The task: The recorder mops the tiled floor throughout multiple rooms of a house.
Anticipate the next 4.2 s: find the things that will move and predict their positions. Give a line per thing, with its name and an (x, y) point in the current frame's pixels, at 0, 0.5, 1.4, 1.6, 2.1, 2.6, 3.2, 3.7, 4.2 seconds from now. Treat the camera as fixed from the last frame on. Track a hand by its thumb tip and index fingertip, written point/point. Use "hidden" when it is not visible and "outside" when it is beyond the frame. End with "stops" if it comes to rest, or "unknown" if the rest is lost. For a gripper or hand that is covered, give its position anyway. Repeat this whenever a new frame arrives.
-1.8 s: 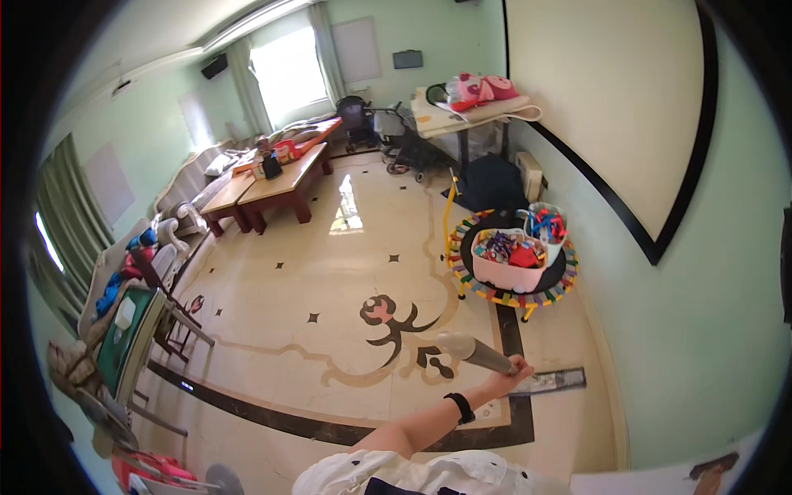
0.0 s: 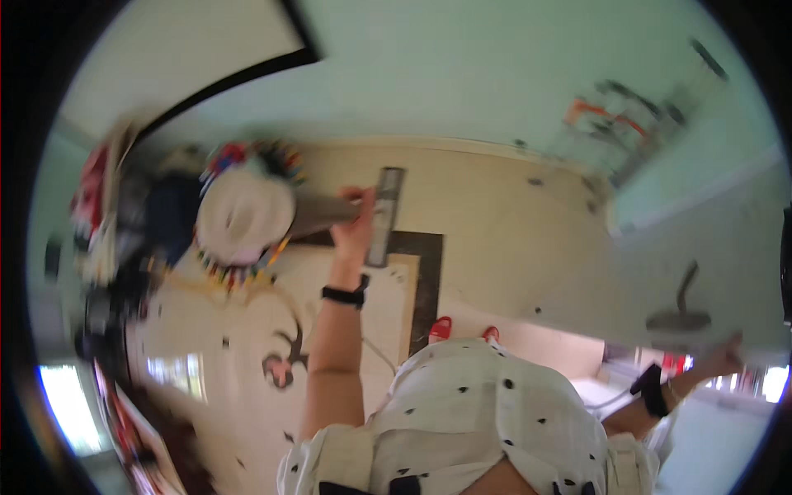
flat mop with metal pole: (340, 210) (495, 252) (481, 143) (500, 147) (571, 171) (592, 198) (633, 159) (647, 179) (658, 192)
left hand: (373, 193)/(364, 193) (481, 243)/(488, 242) (440, 180)/(445, 174) (464, 184)/(470, 182) (547, 199)/(558, 200) (556, 222)/(562, 227) (610, 205)/(611, 199) (614, 219)/(618, 218) (622, 235)/(627, 236)
right hand: (738, 327)/(727, 345) (724, 336)/(737, 342) (610, 132)/(612, 143) (636, 144)/(639, 150) (724, 203)/(723, 220) (740, 253)/(736, 268) (736, 154)/(746, 178) (763, 186)/(762, 199) (776, 188)/(774, 197)

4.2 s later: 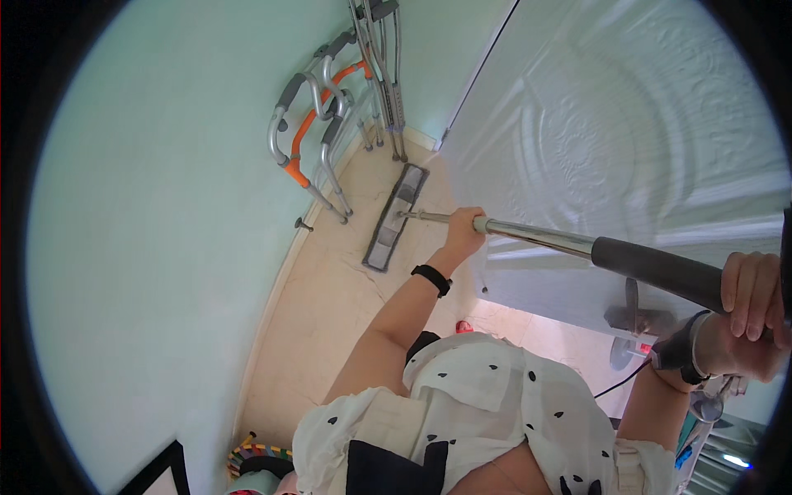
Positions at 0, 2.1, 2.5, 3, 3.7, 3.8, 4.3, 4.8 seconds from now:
flat mop with metal pole: (499, 228) (447, 182) (493, 245) (522, 284) (547, 366) (554, 384) (562, 427) (467, 408)
left hand: (478, 224)/(483, 221) (433, 192)/(442, 186) (478, 250)/(483, 249) (491, 280)/(497, 274) (516, 345)/(516, 340) (523, 364)/(522, 359) (530, 406)/(529, 403) (431, 363)/(426, 360)
right hand: (785, 270)/(775, 296) (728, 87)/(738, 126) (774, 180)/(778, 216) unknown

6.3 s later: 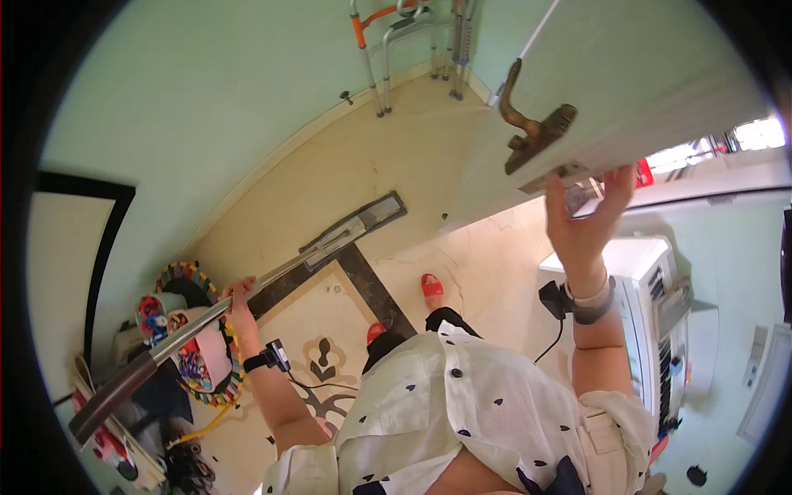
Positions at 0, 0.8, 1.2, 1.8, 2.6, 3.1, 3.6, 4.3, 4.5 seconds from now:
flat mop with metal pole: (219, 308) (228, 349) (230, 323) (358, 121) (326, 226) (496, 109) (581, 73) (429, 242) (431, 236)
white door with bronze handle: (575, 111) (440, 10) outside (447, 2) stops
left hand: (236, 283)/(240, 291) (232, 321)/(237, 328) (236, 291)/(243, 297) (379, 140)/(366, 143) (331, 250)/(324, 249) (473, 155)/(466, 152) (557, 101)/(552, 100) (399, 269)/(389, 272) (408, 264)/(401, 268)
right hand: (553, 175)/(624, 147) (341, 29)/outside (302, 1)/outside outside (397, 81)/(412, 76) (604, 2)/(602, 1) outside (513, 118)/(513, 116) (508, 132)/(513, 129)

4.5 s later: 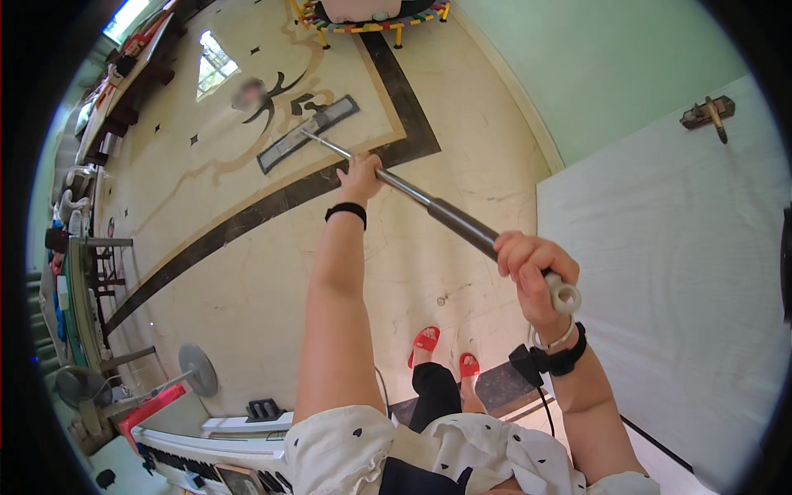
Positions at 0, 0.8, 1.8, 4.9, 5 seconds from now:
flat mop with metal pole: (391, 179) (579, 423) (394, 404) (499, 490) (506, 484)
left hand: (371, 181)/(368, 172) (554, 391)/(552, 381) (383, 343)/(384, 336) (490, 392)/(484, 385) (495, 386)/(490, 379)
right hand: (521, 269)/(526, 282) outside (641, 486)/(641, 484) unknown

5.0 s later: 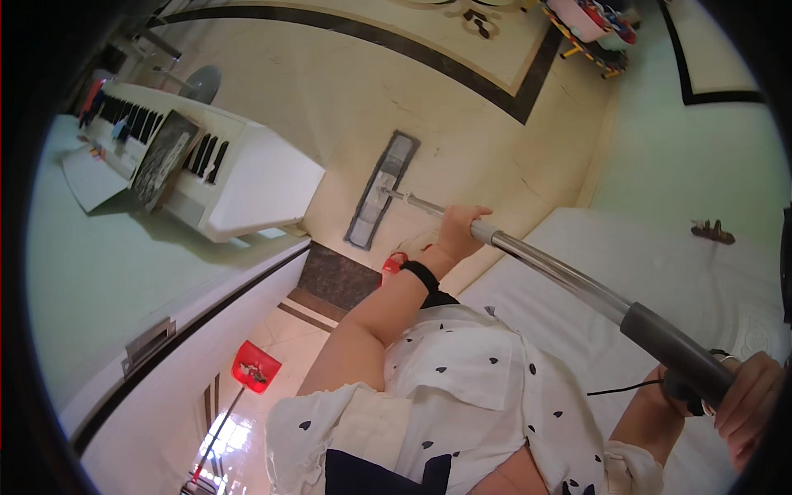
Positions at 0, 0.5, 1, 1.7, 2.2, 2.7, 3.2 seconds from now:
flat mop with metal pole: (501, 240) (556, 234) (597, 181) (504, 9) (549, 63) (544, 200) (490, 329)
left hand: (484, 229)/(489, 217) (530, 228)/(537, 225) (544, 174)/(558, 170) (471, 42)/(484, 35) (517, 95)/(528, 100) (504, 202)/(511, 214) (457, 314)/(461, 317)

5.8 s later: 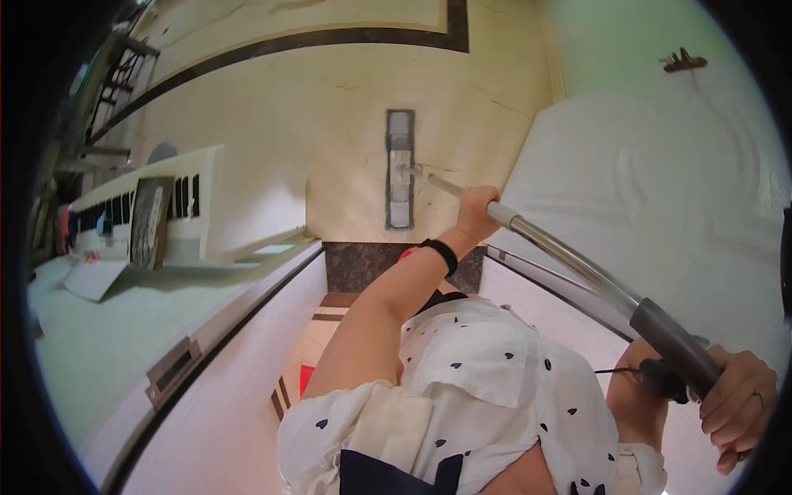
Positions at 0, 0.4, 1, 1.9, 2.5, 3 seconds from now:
flat mop with metal pole: (515, 222) (579, 256) (572, 222) (549, 371) (501, 432) (494, 468)
left hand: (500, 207)/(493, 205) (545, 239)/(547, 235) (549, 215)/(547, 209) (521, 329)/(521, 324) (492, 389)/(490, 387) (486, 426)/(484, 425)
right hand: (711, 473)/(726, 438) (697, 478)/(696, 469) (684, 394)/(673, 401) (626, 493)/(614, 494) outside outside

